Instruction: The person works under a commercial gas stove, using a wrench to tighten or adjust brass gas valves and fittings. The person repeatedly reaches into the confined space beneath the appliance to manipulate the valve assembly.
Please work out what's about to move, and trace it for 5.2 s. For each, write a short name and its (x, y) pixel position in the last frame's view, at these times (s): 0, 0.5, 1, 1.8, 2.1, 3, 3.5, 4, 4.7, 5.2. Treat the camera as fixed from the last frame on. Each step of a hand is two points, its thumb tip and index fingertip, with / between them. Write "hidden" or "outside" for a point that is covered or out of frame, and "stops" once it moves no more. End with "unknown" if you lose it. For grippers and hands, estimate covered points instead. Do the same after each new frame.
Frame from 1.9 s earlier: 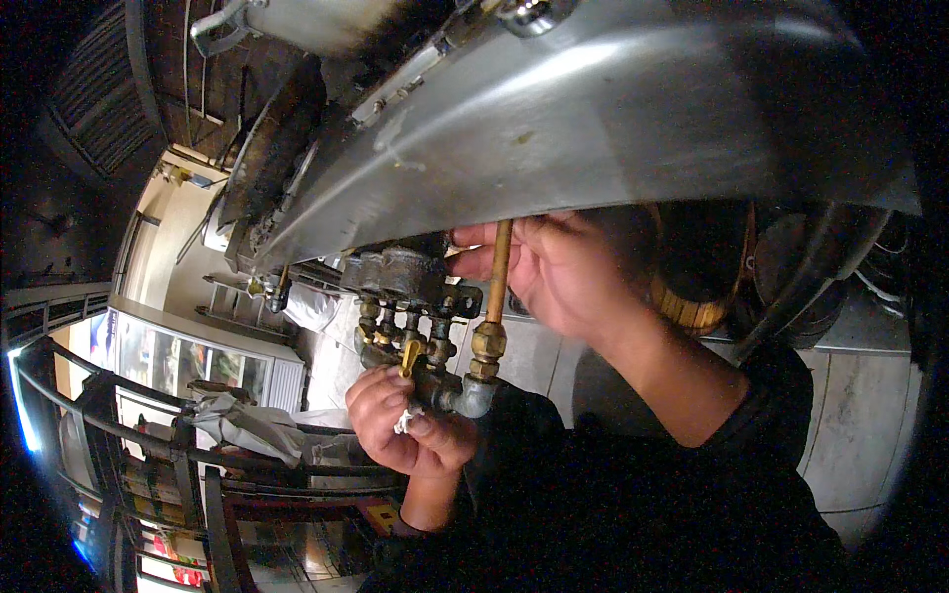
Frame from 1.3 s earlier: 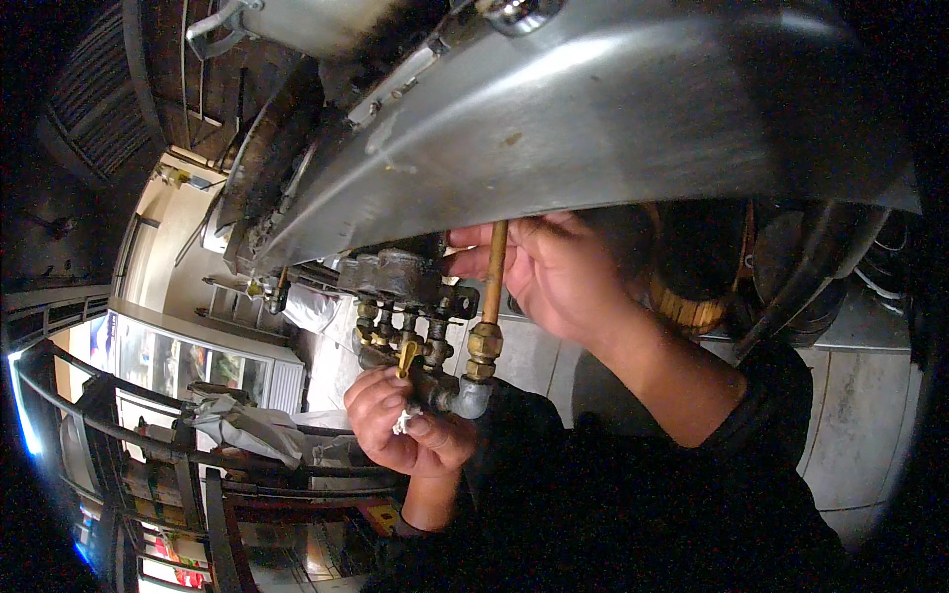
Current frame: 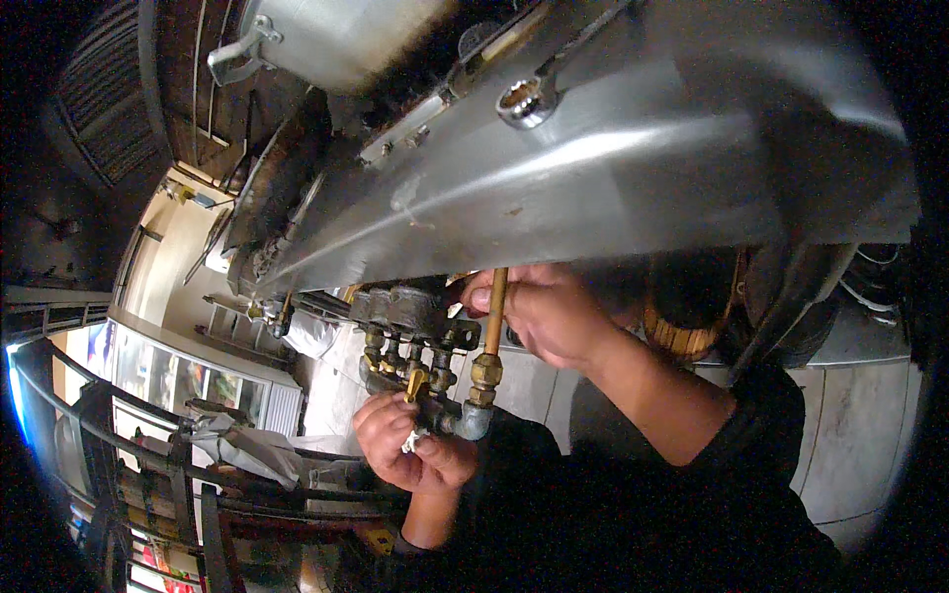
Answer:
small crumpled white wad: (414, 440) (388, 426) (370, 430) (380, 435) (408, 430) (412, 434) (409, 434) (405, 435) (435, 401) hidden
left hand: (430, 436)/(407, 421) (396, 429)/(382, 409) (373, 433)/(361, 410) (389, 435)/(372, 416) (421, 431)/(401, 413) (424, 433)/(404, 415) (420, 431)/(406, 418) (418, 434)/(402, 416) (416, 397)/(411, 393) (457, 394)/(451, 377)
right hand: (483, 294)/(464, 298) (443, 309)/(432, 307) (431, 314)/(418, 315) (440, 313)/(429, 310) (463, 304)/(454, 303) (510, 251)/(488, 249) (511, 255)/(472, 248) (513, 263)/(474, 265) (465, 373)/(452, 352) (459, 373)/(453, 357)

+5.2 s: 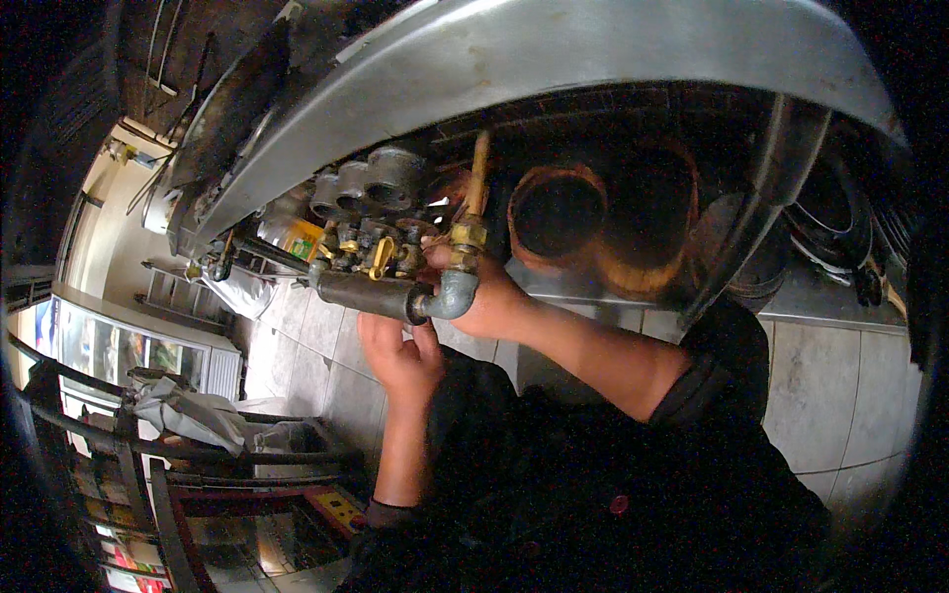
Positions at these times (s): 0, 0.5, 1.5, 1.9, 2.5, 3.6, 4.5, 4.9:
small crumpled white wad: hidden hidden (394, 359) (393, 359) (393, 358) (393, 359) (418, 349) (437, 344)
left hand: (415, 316)/(410, 295) (401, 310)/(397, 301) (408, 345)/(395, 332) (407, 350)/(391, 328) (408, 347)/(390, 332) (405, 349)/(388, 330) (434, 329)/(420, 317) (439, 329)/(431, 316)
right hand: (417, 293)/(410, 276) (439, 239)/(432, 237) (478, 148)/(456, 136) (479, 151)/(450, 137) (476, 148)/(466, 153) (468, 162)/(456, 146) (495, 156)/(477, 153) (488, 159)/(479, 152)

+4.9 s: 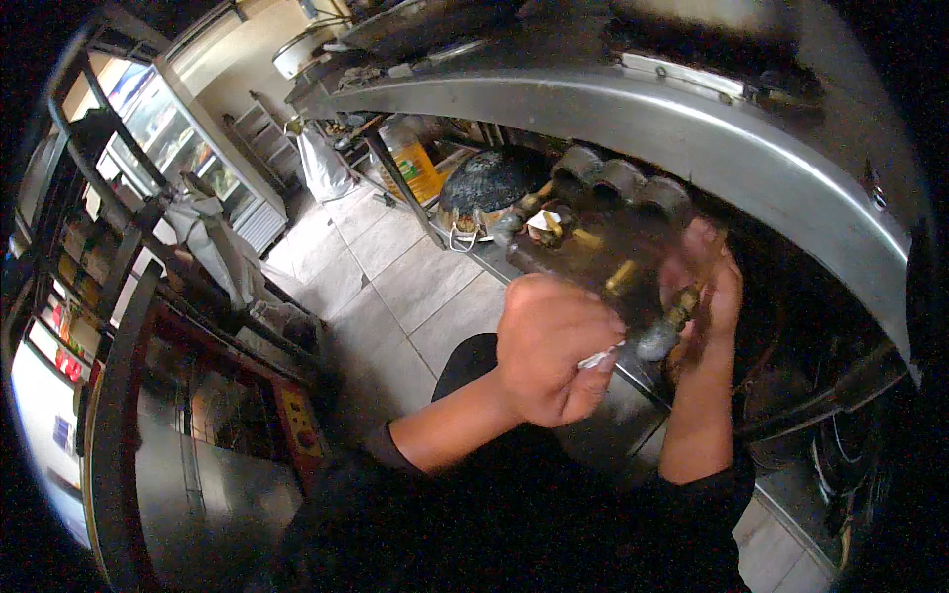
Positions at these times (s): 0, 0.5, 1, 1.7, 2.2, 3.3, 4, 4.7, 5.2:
small crumpled white wad: (596, 359) (599, 356) (605, 352) (611, 351) (612, 357) (581, 352) (579, 350) (581, 352) (587, 353)
left hand: (601, 347)/(614, 335) (600, 346)/(613, 332) (606, 344)/(618, 328) (618, 347)/(628, 326) (614, 353)/(625, 334) (600, 346)/(602, 329) (601, 346)/(592, 324) (599, 341)/(601, 327) (605, 344)/(612, 326)
right hand: (694, 235)/(686, 222) (686, 237)/(677, 231) (688, 239)/(682, 228) (688, 234)/(681, 224) (688, 238)/(687, 238) (663, 242)/(655, 219) (640, 244)/(631, 235) (648, 244)/(645, 230) (667, 240)/(657, 224)

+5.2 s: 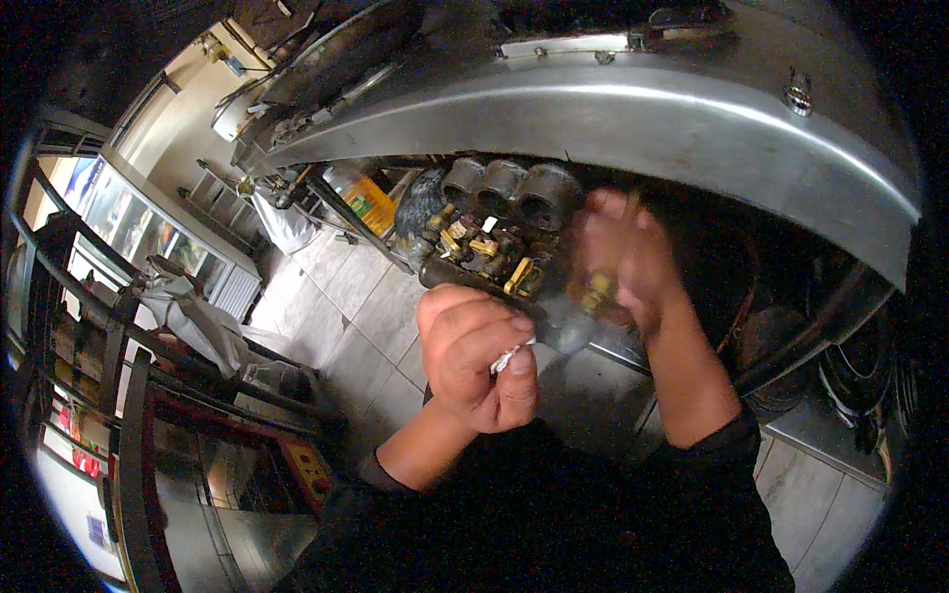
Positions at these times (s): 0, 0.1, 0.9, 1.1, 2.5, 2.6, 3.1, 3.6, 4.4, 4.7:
small crumpled white wad: (506, 359) (505, 359) (495, 357) (490, 357) (492, 355) (492, 355) (489, 355) (487, 355) (406, 302) (438, 305)
left hand: (526, 345)/(522, 328) (524, 345)/(520, 328) (518, 345)/(508, 327) (514, 347)/(504, 327) (512, 347)/(504, 324) (511, 348)/(504, 325) (511, 345)/(501, 324) (506, 343)/(499, 326) (406, 307)/(411, 284) (455, 309)/(437, 284)
right hand: (585, 220)/(575, 205) (585, 217)/(576, 201) (578, 214)/(572, 202) (575, 214)/(569, 205) (586, 211)/(567, 201) (603, 203)/(579, 189) (626, 194)/(588, 180) (617, 193)/(581, 185) (540, 294)/(540, 259) (538, 313)/(543, 272)

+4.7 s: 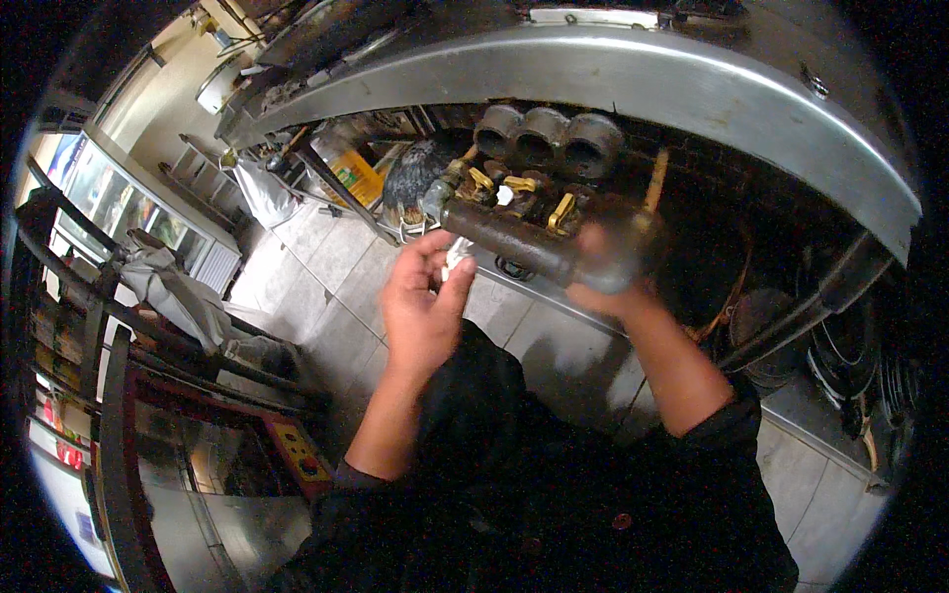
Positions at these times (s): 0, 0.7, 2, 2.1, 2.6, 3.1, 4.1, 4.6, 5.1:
small crumpled white wad: (454, 259) hidden (491, 291) (491, 290) (497, 290) stops
left hand: (472, 264)/(453, 238) (530, 262)/(517, 261) (523, 284)/(504, 260) (523, 285)/(504, 258) (533, 281)/(505, 270) (532, 287)/(505, 262) (535, 280)/(509, 267) stops
right hand: (550, 276)/(555, 234) (593, 220)/(576, 211) (642, 153)/(605, 132) (638, 154)/(604, 135) (634, 156)/(613, 137) (634, 154)/(616, 132) (636, 156)/(619, 135) (637, 154)/(623, 135) (629, 158)/(614, 150)

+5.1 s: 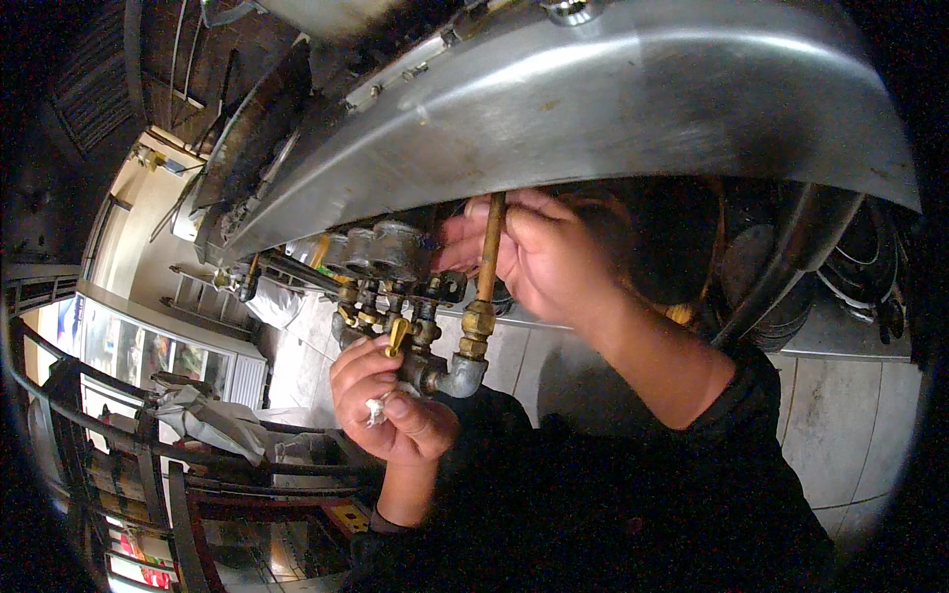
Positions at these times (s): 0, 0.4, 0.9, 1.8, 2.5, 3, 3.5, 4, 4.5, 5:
right hand: (488, 207)/(468, 208) (459, 247)/(453, 247) (451, 259)/(442, 258) (467, 250)/(453, 247) (462, 246)/(449, 244) (462, 250)/(451, 246) (457, 256)/(445, 254) (456, 256)/(443, 255) (455, 263)/(446, 259) (494, 204)/(464, 199)

